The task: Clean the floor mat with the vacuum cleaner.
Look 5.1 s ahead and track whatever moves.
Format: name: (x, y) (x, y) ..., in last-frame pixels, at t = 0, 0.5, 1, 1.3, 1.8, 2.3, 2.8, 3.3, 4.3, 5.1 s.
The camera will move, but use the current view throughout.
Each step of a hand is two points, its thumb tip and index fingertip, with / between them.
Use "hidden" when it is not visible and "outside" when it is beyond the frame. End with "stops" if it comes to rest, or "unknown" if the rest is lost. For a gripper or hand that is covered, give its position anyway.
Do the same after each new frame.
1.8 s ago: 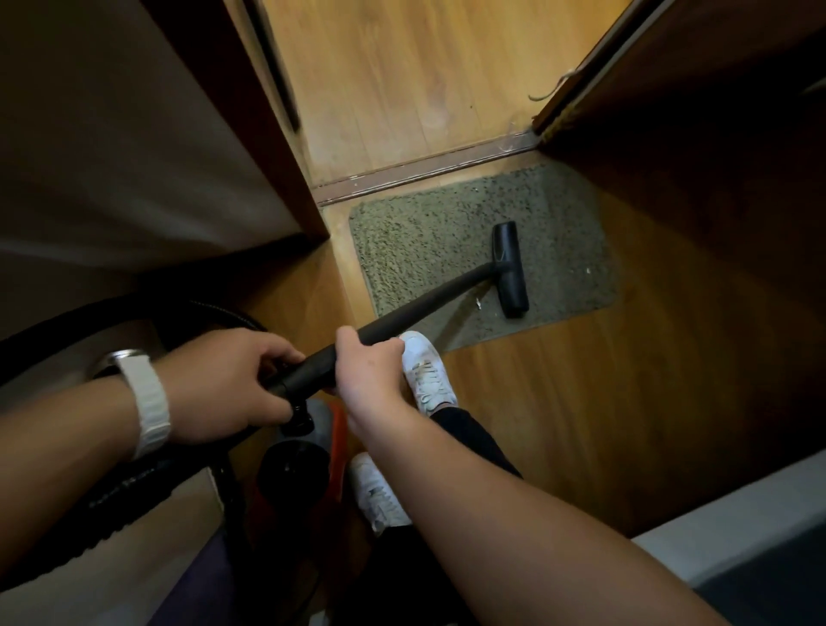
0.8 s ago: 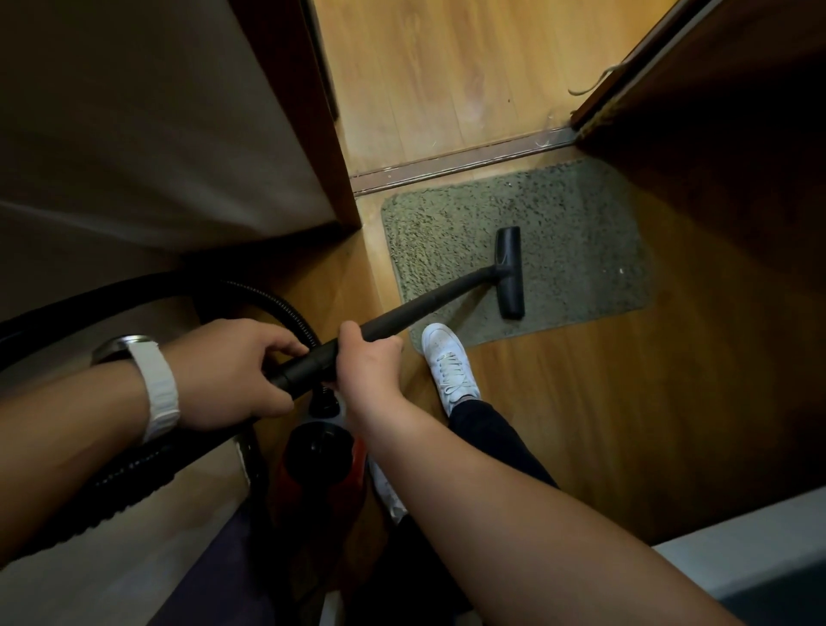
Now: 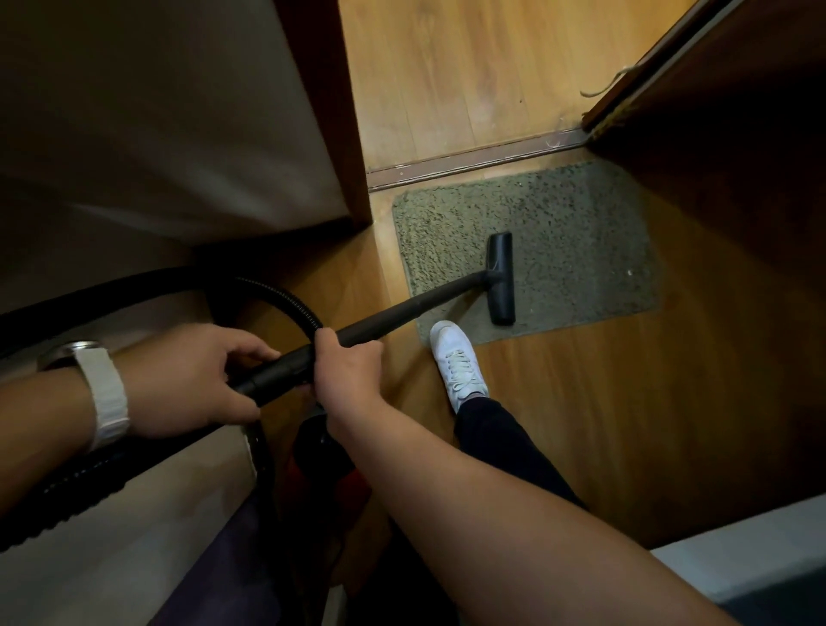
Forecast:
black vacuum wand with floor nozzle and hose: (361, 332) (344, 344) (363, 337) (376, 335) (414, 318) (388, 363) (394, 374) (403, 347) (509, 282) (603, 260)
left hand: (262, 418)/(290, 364) (244, 434)/(272, 377) (268, 418)/(298, 365) (282, 414)/(306, 359) (329, 389)/(354, 337) (273, 453)/(312, 402) (302, 450)/(337, 397) (315, 415)/(345, 365) (456, 337)/(464, 297) (567, 304)/(597, 292)
right hand: (319, 332)/(346, 341) (304, 345)/(329, 352) (323, 340)/(347, 347) (328, 336)/(354, 346) (366, 317)/(387, 328) (340, 367)/(362, 377) (345, 366)/(366, 377) (356, 344)/(377, 353) (474, 286)/(481, 298) (565, 263)/(569, 277)

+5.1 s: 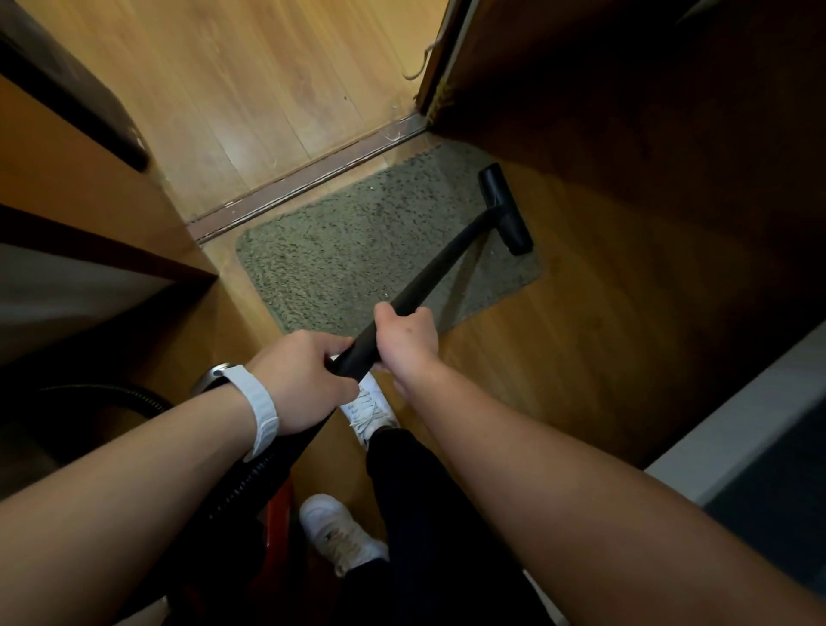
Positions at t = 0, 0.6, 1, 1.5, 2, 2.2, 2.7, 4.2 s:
black vacuum wand with floor nozzle and hose: (407, 303) (404, 331) (415, 360) (413, 347) (408, 334) (368, 348) (406, 315) (379, 310)
left hand: (359, 384)/(383, 365) (346, 412)/(364, 379) (348, 439)/(372, 407) (348, 419)/(371, 386) (346, 409)/(370, 382) (307, 431)/(337, 387) (349, 381)/(374, 354) (318, 391)/(341, 362)
right hand: (380, 308)/(396, 315) (375, 328)/(393, 336) (385, 359)/(401, 371) (378, 341)/(393, 355) (379, 332)/(405, 340) (342, 344)/(373, 351) (381, 313)/(400, 325) (363, 315)/(381, 324)

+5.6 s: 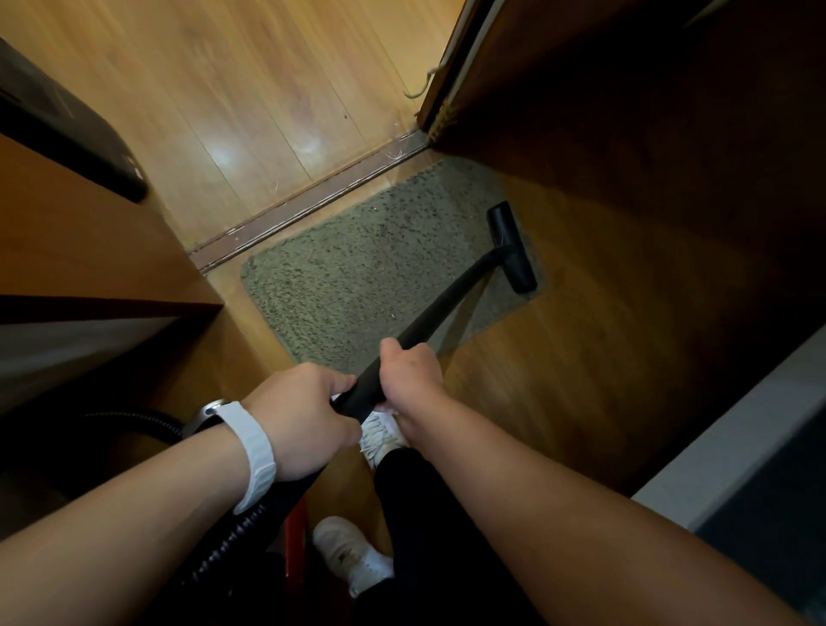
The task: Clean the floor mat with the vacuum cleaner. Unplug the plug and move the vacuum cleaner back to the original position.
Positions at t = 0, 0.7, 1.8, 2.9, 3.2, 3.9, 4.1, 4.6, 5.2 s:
black vacuum wand with floor nozzle and hose: (413, 338) (397, 348) outside outside outside outside outside outside outside
left hand: (358, 429)/(374, 410) (338, 436)/(358, 404) outside outside outside outside outside outside outside
right hand: (385, 346)/(388, 357) (373, 349)/(387, 355) outside outside outside outside outside outside outside

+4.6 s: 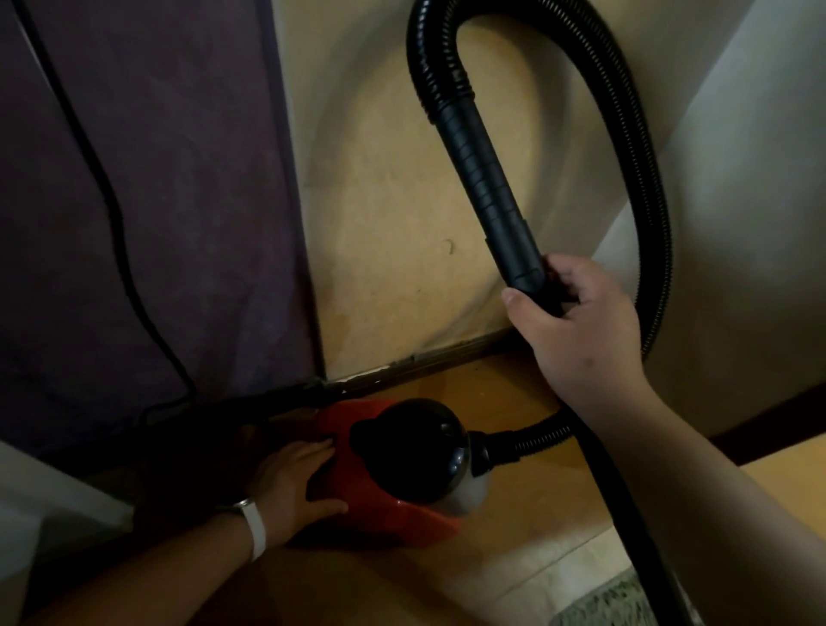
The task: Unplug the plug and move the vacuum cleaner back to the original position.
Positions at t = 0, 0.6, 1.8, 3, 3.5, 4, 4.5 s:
black vacuum wand with floor nozzle and hose: (555, 342) (561, 344) (527, 279) (562, 315) (571, 369) (572, 389) (640, 341)
red and black vacuum cleaner canister: (398, 467) (398, 467) (398, 467) (398, 467) (405, 480) (403, 479) (423, 476)
black power plug with cord: hidden hidden outside (359, 269) (448, 375) (439, 380) (461, 361)
left hand: (349, 504)/(334, 448) (352, 471)/(342, 424) outside (363, 290)/(338, 336) (451, 401)/(443, 401) (451, 418)/(420, 426) (473, 402)/(444, 415)
right hand: (502, 287)/(519, 263) (501, 291)/(524, 281) (474, 281)/(500, 257) (506, 286)/(520, 271) (524, 321)/(542, 290) (522, 352)/(537, 328) (589, 312)/(605, 312)

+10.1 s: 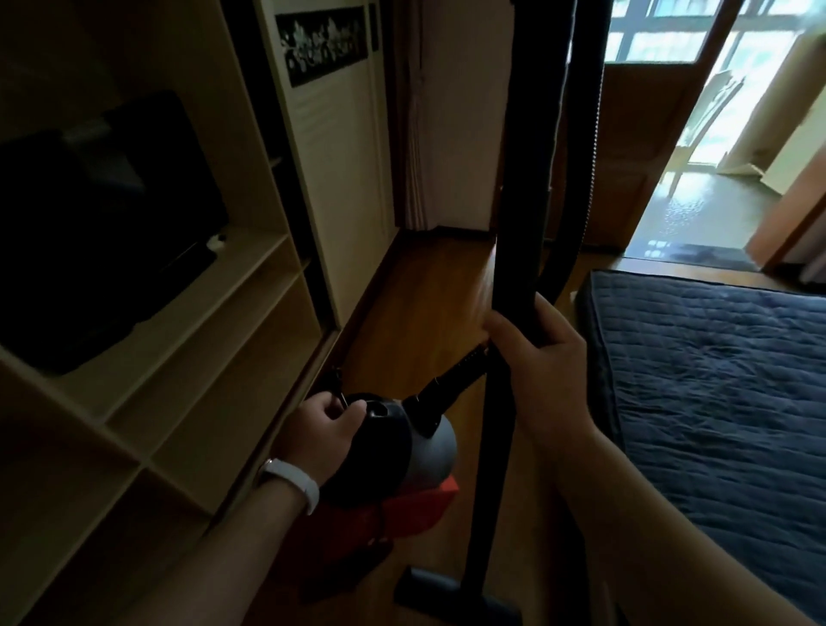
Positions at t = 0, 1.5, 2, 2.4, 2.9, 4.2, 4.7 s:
black vacuum wand with floor nozzle and hose: (510, 329) (563, 101) (596, 92) (627, 75) (681, 74) outside outside
red and black vacuum cleaner canister: (377, 480) (507, 168) (544, 149) (573, 127) (619, 122) (762, 122) outside
black power plug with cord: (334, 379) (502, 135) (550, 123) (587, 103) (635, 101) (794, 107) outside
left hand: (363, 402)/(344, 430) (511, 144)/(505, 152) (556, 129)/(548, 137) (590, 110)/(581, 116) (637, 107)/(627, 112) (790, 113)/(778, 115) outside
right hand: (486, 316)/(489, 312) (554, 102)/(556, 99) (589, 93)/(593, 86) (626, 72)/(626, 71) (680, 72)/(681, 70) outside outside

